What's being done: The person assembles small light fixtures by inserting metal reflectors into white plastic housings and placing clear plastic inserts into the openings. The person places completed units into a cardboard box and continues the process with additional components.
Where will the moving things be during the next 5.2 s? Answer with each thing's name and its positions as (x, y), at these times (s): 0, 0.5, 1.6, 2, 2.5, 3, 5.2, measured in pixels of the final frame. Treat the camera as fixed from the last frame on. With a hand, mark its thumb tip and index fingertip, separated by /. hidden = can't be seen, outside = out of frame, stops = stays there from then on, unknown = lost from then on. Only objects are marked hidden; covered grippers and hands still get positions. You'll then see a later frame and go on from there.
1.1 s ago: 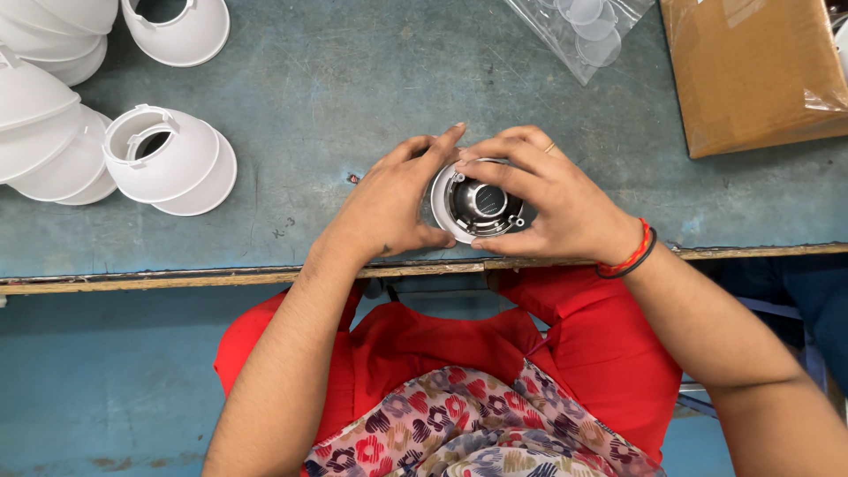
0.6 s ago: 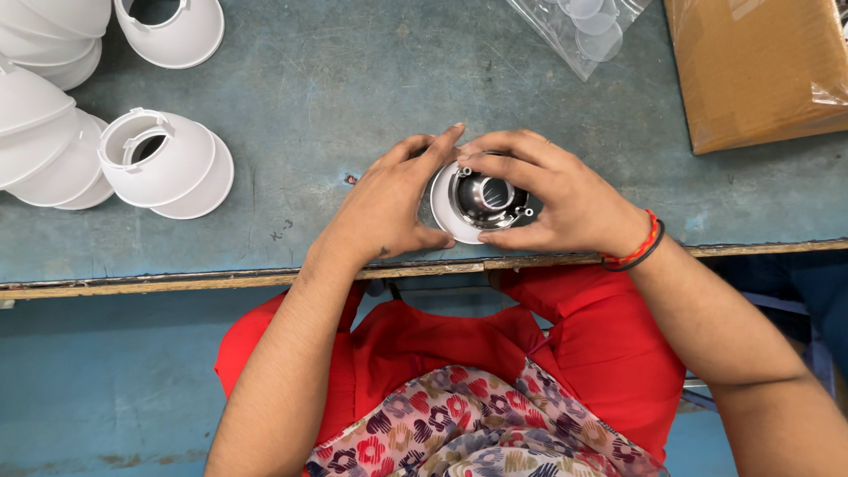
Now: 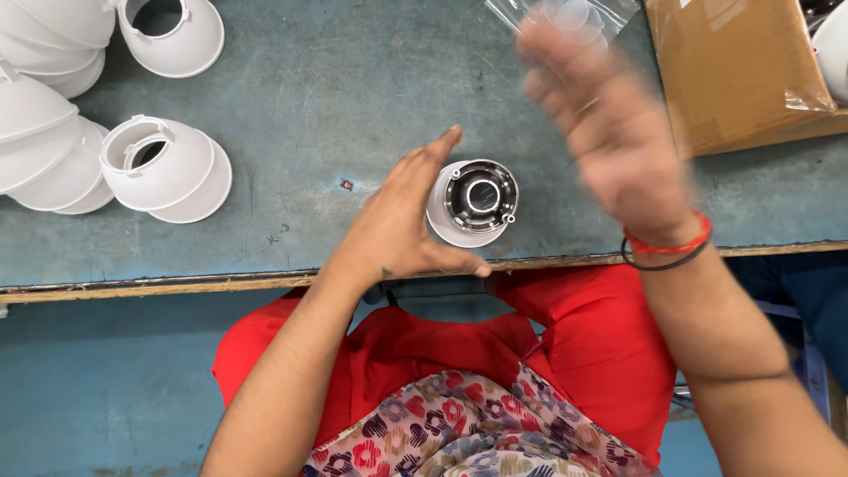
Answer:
white plastic housing: (156, 163) (156, 163) (156, 163) (156, 163) (172, 154) (328, 145) (422, 174)
white plastic housing: (192, 191) (192, 191) (192, 191) (192, 191) (197, 184) (342, 173) (381, 131)
clear plastic bag of discs: (567, 20) (567, 20) (567, 20) (567, 20) (567, 20) (567, 20) (508, 32)
left hand: (482, 272)/(455, 126) (470, 236)/(445, 130) (438, 150)/(432, 76) (451, 165)/(444, 97) (229, 170)/(135, 143) (341, 198)/(302, 147) outside
right hand: (568, 197)/(541, 39) (495, 166)/(456, 85) (545, 152)/(551, 121) (557, 161)/(573, 134) outside outside (496, 48)/(516, 3)

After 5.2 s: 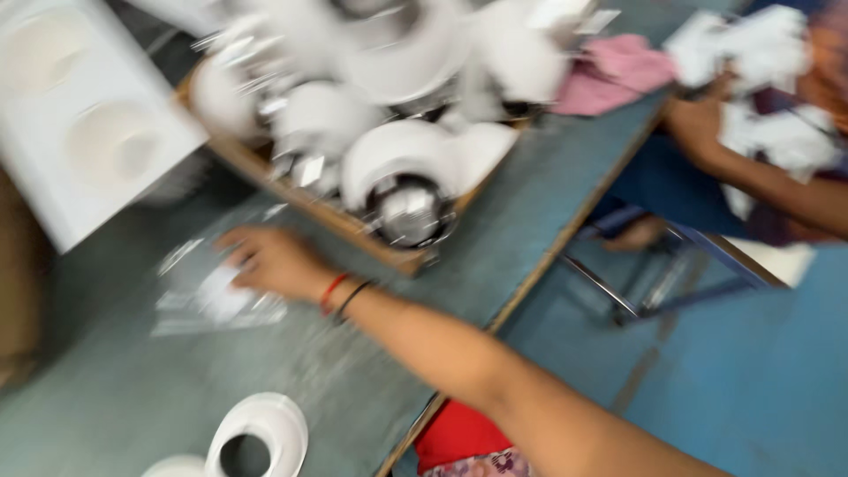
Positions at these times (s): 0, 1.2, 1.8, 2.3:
white plastic housing: (258, 439) (309, 392) (317, 408) (317, 408)
clear plastic disc insert: hidden (347, 298) (325, 377) (326, 378)
left hand: (106, 236)/(54, 193) (289, 415)/(275, 394) (226, 445)/(215, 432) (220, 459)/(209, 445)
right hand: (231, 286)/(215, 245) (370, 294)/(366, 287) (346, 361)/(342, 346) (341, 359)/(335, 347)

